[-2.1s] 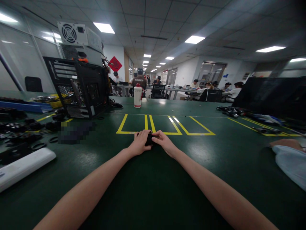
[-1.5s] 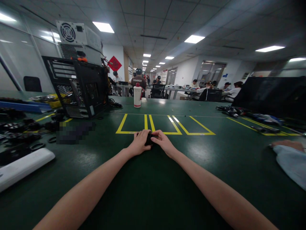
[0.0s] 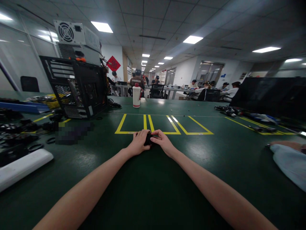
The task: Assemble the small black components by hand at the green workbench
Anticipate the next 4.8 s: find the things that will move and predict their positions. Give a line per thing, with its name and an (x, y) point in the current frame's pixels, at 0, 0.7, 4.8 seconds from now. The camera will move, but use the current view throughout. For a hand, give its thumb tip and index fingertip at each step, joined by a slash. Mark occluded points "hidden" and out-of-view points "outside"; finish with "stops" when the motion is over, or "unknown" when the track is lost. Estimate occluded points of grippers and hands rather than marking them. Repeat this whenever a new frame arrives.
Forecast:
right hand: (152, 140)/(153, 134) (153, 140)/(153, 133) (183, 149)/(180, 149)

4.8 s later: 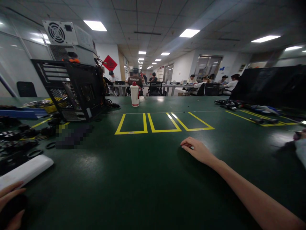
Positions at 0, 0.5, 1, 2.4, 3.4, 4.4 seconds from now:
right hand: (184, 147)/(182, 146) (184, 148)/(182, 147) (173, 148)/(169, 148) (153, 143)/(152, 136) (155, 139)/(153, 135) (154, 140)/(152, 135)

